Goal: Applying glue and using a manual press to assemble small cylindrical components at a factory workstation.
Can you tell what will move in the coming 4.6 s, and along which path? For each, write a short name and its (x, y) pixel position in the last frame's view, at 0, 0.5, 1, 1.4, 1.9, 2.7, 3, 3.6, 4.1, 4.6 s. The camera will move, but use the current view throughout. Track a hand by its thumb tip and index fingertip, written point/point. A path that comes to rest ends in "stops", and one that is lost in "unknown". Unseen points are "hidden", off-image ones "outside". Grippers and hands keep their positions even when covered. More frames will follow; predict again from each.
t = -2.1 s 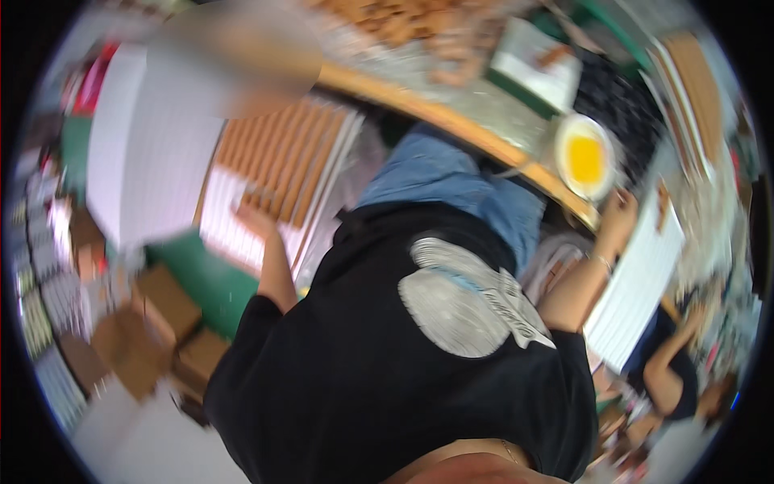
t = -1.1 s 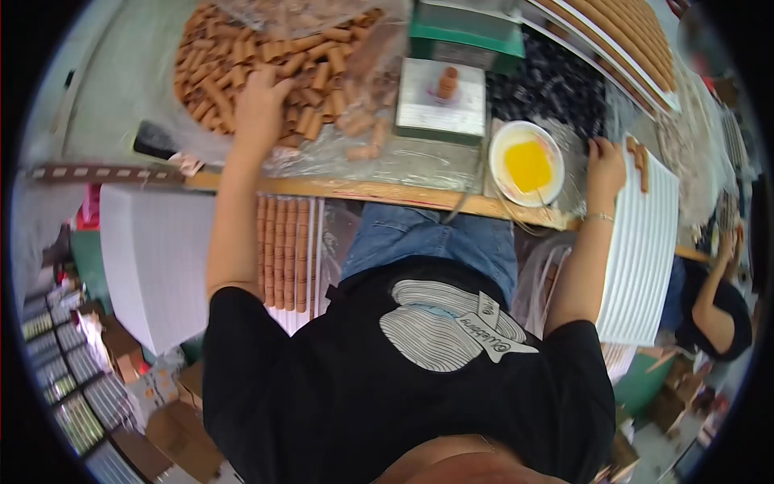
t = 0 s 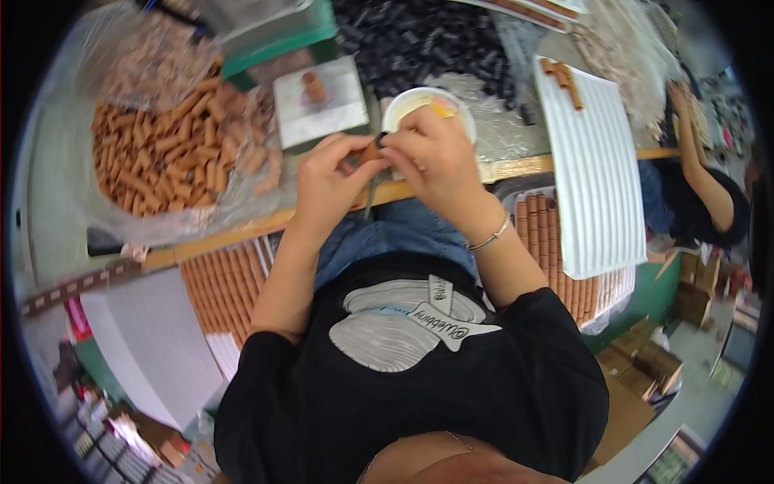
brown tube assembly with clear tip: (314, 87) (314, 87) (314, 87) (314, 87) (314, 85) (340, 161) (193, 178) (197, 192) (332, 162) (355, 156)
brown tube: (366, 152) (355, 153) (351, 133) (336, 156) (278, 94) (311, 93) stops
black plastic connector: (382, 140) (365, 144) (371, 121) hidden hidden hidden hidden hidden hidden hidden
short brown cap: (547, 67) (501, 68) (434, 78) (361, 151) hidden hidden hidden (309, 81) stops
brown tube: hidden hidden hidden hidden hidden hidden hidden (210, 167) (363, 147) (379, 143)
black plastic connector: hidden hidden hidden hidden hidden hidden hidden (462, 77) (424, 127) (390, 131)
left hand: (381, 165)/(372, 142) (364, 168)/(359, 145) (360, 144)/(355, 123) (348, 163)/(343, 138) (292, 104)/(276, 84) (355, 177)/(334, 152) (216, 163)/(204, 163) (214, 175)/(203, 165) (366, 165)/(361, 143) (385, 159)/(376, 135)
right hand: (390, 155)/(393, 146) (537, 61)/(548, 66) (448, 77)/(447, 65) (369, 167)/(368, 146) (316, 101)/(325, 80) (360, 153)/(358, 138) (460, 77)/(458, 75) (461, 78)/(465, 80) (430, 131)/(432, 127) (399, 138)/(402, 133)

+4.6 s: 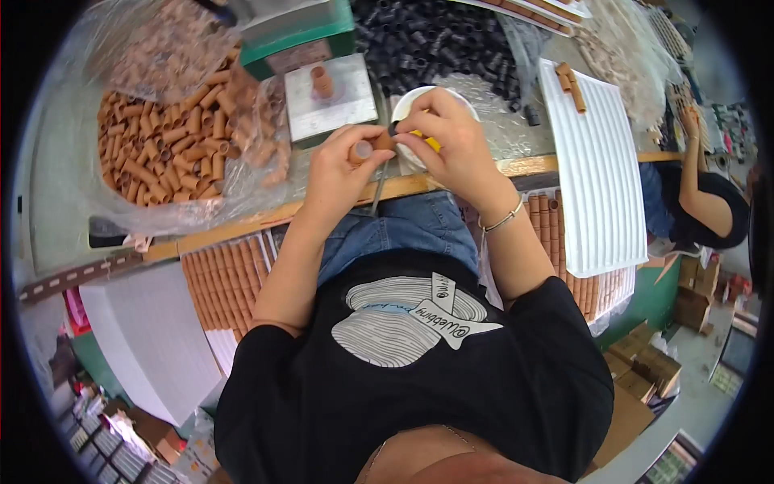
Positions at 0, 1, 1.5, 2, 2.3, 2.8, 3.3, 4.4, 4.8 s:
brown tube assembly with clear tip: (360, 152) (334, 156) (320, 162) (298, 92) (256, 133) (318, 162) (194, 190) (278, 181) (317, 177)
brown tube: (323, 86) (323, 86) (323, 86) (336, 81) (275, 110) (348, 155) (195, 171) (280, 162) (328, 159)
short brown cap: (319, 76) (319, 76) (319, 76) (338, 70) (269, 99) (353, 144) hidden (271, 156) (327, 151)
brown tube: (383, 140) (361, 141) (345, 155) (314, 81) (319, 91) stops
short brown cap: (565, 82) (398, 124) (372, 148) (334, 102) (315, 79) stops
brown tube: hidden hidden hidden hidden hidden hidden hidden (302, 158) (352, 152)
left hand: (390, 156)/(381, 132) (365, 154)/(363, 130) (355, 165)/(353, 140) (317, 94)/(299, 73) (286, 117)/(284, 102) (363, 169)/(352, 121) (218, 172)/(205, 165) (317, 172)/(296, 151) (355, 172)/(341, 151)
right hand: (404, 135)/(407, 131) (416, 117)/(418, 102) (383, 154)/(383, 137) (331, 97)/(342, 73) (327, 105)/(337, 72) (355, 153)/(355, 136) (465, 70)/(467, 63) (453, 89)/(452, 83) (446, 93)/(447, 88)

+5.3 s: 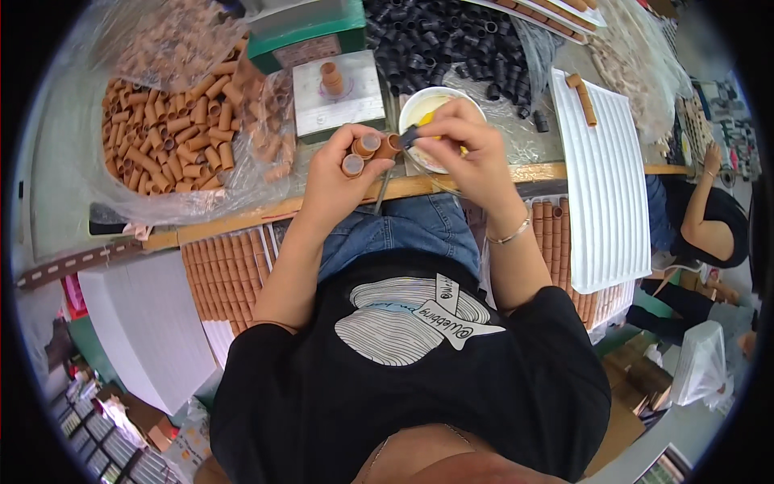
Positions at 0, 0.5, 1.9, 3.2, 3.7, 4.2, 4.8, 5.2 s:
brown tube assembly with clear tip: (352, 166) (334, 162) (301, 110) hidden hidden hidden hidden hidden
brown tube: (365, 148) (353, 146) (293, 93) hidden hidden hidden hidden hidden
short brown cap: (370, 142) (350, 138) hidden hidden hidden hidden hidden hidden
brown tube: (333, 82) (333, 82) (372, 90) hidden hidden hidden hidden hidden
short brown cap: (330, 71) (330, 71) (377, 77) hidden hidden hidden hidden hidden
brown tube: (389, 145) (373, 145) (332, 83) stops
black plastic connector: (409, 137) (382, 133) hidden hidden hidden hidden hidden hidden
short brown cap: (573, 80) (581, 75) (330, 72) stops
left hand: (391, 164)/(377, 144) (377, 160)/(361, 140) (329, 103)/(309, 82) (280, 259)/(259, 246) (236, 324)/(231, 331) (216, 333)/(211, 337) (173, 200)/(162, 188) (243, 92)/(241, 80)
right hand: (422, 148)/(421, 136) (570, 65)/(577, 74) (367, 107)/(379, 85) (356, 201)/(350, 184) (387, 161)/(382, 153) (497, 101)/(497, 102) (479, 49)/(483, 45) (488, 42)/(493, 46)

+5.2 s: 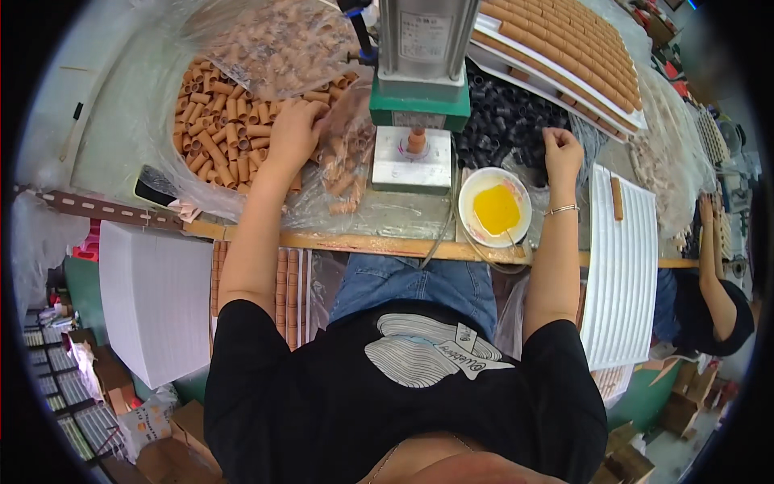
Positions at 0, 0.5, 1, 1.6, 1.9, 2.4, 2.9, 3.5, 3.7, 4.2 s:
brown tube: hidden hidden (426, 198) (439, 183) (444, 188) (426, 188) (410, 179) (437, 179) (433, 184) (424, 189)
black plastic connector: hidden (491, 205) (489, 197) (465, 194) (450, 187) (435, 197) (417, 188) (450, 178) (444, 182) hidden
short brown cap: (616, 185) (616, 185) (616, 185) (616, 185) (616, 185) (608, 180) (618, 177) (473, 178) (467, 181) (448, 195)
left hand: (322, 121)/(323, 110) (295, 149)/(301, 134) (428, 209)/(428, 187) (425, 180)/(444, 178) (425, 178)/(447, 177) (411, 183)/(425, 179) (393, 180)/(409, 171) (420, 176)/(437, 173) (414, 183)/(433, 178) (429, 189)/(410, 179)
right hand: (543, 129)/(547, 133) (499, 214)/(503, 209) (499, 204)/(502, 202) (471, 209)/(481, 204) (523, 185)/(530, 174) (603, 181)/(615, 185) (614, 175)/(622, 179) (467, 179)/(473, 154) (457, 180)/(468, 162) (446, 206)/(451, 181)

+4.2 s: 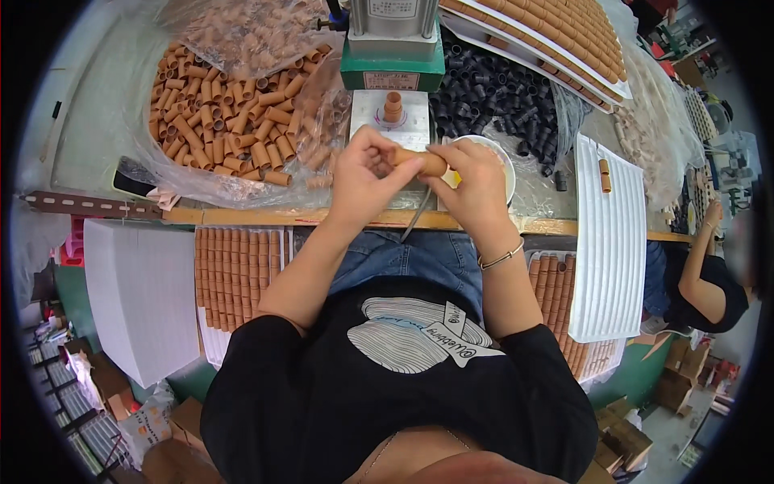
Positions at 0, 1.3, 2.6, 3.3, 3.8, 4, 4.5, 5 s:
brown tube: (392, 111) (413, 191) hidden (390, 189) (403, 190) (398, 189) (407, 182) (378, 194)
brown tube: (406, 160) (390, 112) stops
short brown cap: (432, 165) hidden (391, 100) stops
brown tube: hidden hidden hidden (426, 177) (431, 178) (428, 178) (439, 170) (411, 181)
black plastic connector: hidden hidden hidden (478, 170) (448, 169) (436, 169) (452, 165) (427, 177)
short brown cap: (603, 167) (603, 167) (603, 167) (603, 167) (603, 167) (611, 163) (628, 153) (443, 173)
left hand: (412, 158)/(392, 149) (414, 207)/(400, 167) (264, 180)/(276, 159) (420, 194)/(423, 170) (430, 192)/(429, 168) (425, 192)/(426, 168) (435, 185)/(438, 162) (408, 192)/(415, 170)
right hand: (430, 177)/(434, 151) (418, 189)/(419, 173) (526, 148)/(529, 148) (486, 179)/(489, 176) (461, 176)/(464, 167) (595, 129)/(601, 134) (617, 145)/(626, 144) (439, 178)/(440, 160)

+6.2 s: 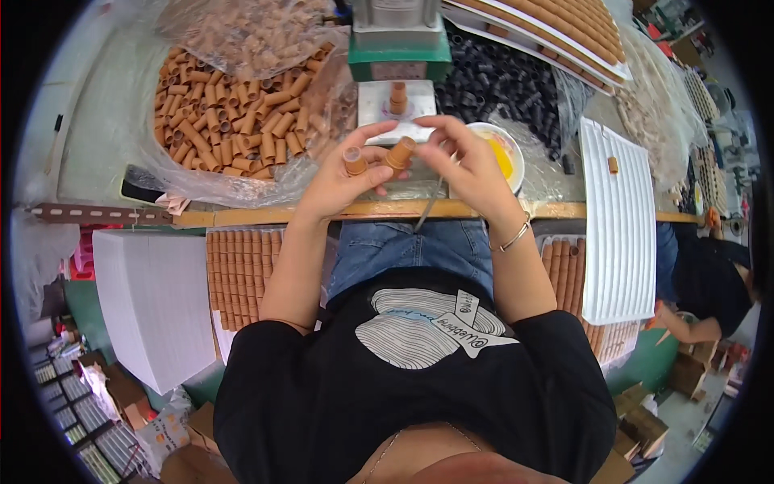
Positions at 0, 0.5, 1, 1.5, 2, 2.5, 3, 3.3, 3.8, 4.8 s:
brown tube: (354, 161) (307, 138) (272, 122) (281, 144) (376, 185) (417, 187) (403, 178) (404, 173) (399, 177) hidden
brown tube: (399, 155) (424, 190) (409, 182) (394, 175) (380, 167) (421, 169) (411, 164) (410, 159) (404, 160) (369, 103)
brown tube: hidden hidden hidden hidden (411, 161) (445, 166) (428, 166) (432, 163) (427, 162) (387, 93)
black plastic connector: hidden hidden hidden hidden (482, 166) (463, 160) (440, 161) (446, 157) (441, 155) hidden
short brown cap: (612, 165) (612, 165) (612, 165) (612, 165) (612, 165) (612, 165) (573, 158) (540, 154) (463, 150) hidden
left hand: (393, 170)/(393, 129) (431, 186)/(440, 144) (283, 124)/(271, 114) (278, 146)/(279, 130) (404, 173)/(389, 156) (445, 180)/(433, 158) (431, 182)/(420, 160) (434, 178)/(422, 156) (426, 174)/(417, 154) (385, 104)/(373, 88)
right hand: (415, 157)/(423, 132) (430, 169)/(446, 168) (509, 113)/(511, 104) (530, 135)/(534, 133) (489, 174)/(492, 169) (467, 175)/(477, 167) (599, 153)/(615, 161) (604, 152)/(613, 163) (469, 145)/(470, 144) (402, 112)/(409, 96)

